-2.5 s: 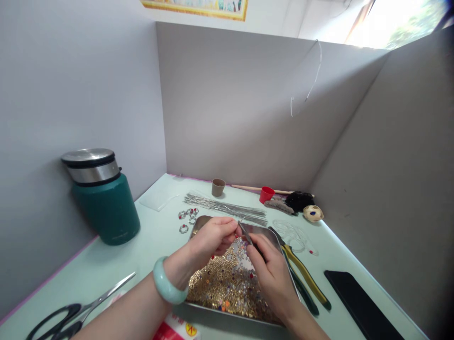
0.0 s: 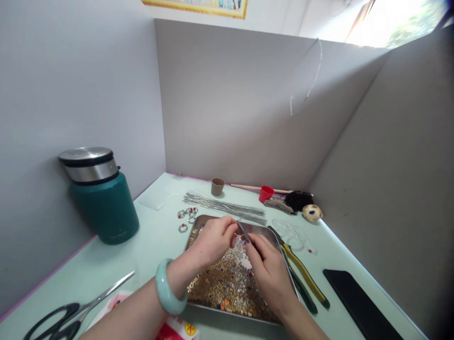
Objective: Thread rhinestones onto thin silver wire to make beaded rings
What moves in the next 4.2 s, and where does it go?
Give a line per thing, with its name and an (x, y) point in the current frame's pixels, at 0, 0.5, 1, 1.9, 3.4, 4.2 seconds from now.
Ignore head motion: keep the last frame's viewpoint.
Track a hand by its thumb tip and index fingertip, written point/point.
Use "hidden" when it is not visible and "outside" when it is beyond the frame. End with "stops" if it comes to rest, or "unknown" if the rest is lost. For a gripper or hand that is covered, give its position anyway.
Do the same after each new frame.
left hand: (236, 225)/(235, 241) (237, 226)/(235, 242) (238, 227)/(238, 241) (237, 225)/(234, 242) (233, 222)/(239, 232) (236, 225)/(237, 228)

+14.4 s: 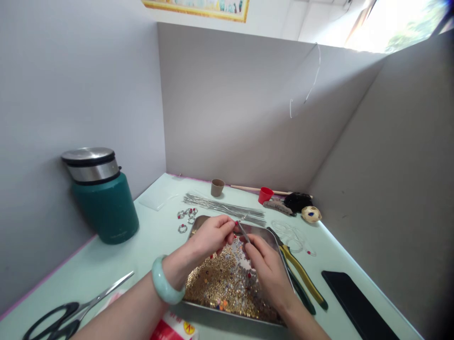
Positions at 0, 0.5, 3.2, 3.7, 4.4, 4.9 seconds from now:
right hand: (248, 243)/(239, 237) (249, 244)/(241, 245) (248, 246)/(240, 250) (246, 248)/(239, 250) (249, 245)/(241, 242) (246, 245)/(240, 244)

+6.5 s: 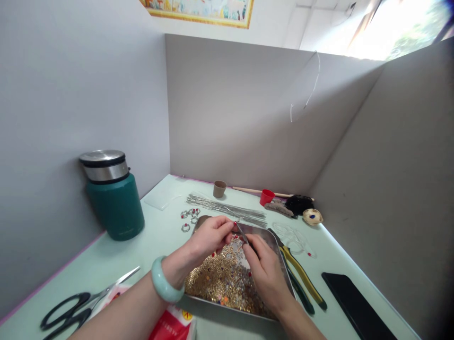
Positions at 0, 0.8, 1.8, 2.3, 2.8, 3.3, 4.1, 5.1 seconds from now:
thin silver wire with red rhinestone: (236, 224) (235, 225) (236, 224) (237, 225) (238, 223) (231, 216) (235, 223) (237, 225)
left hand: (235, 223)/(234, 232) (235, 227)/(236, 234) (233, 229)/(232, 243) (234, 231)/(238, 242) (235, 228)/(238, 235) (232, 219)/(234, 227) (236, 223)/(236, 235) (236, 224)/(235, 238)

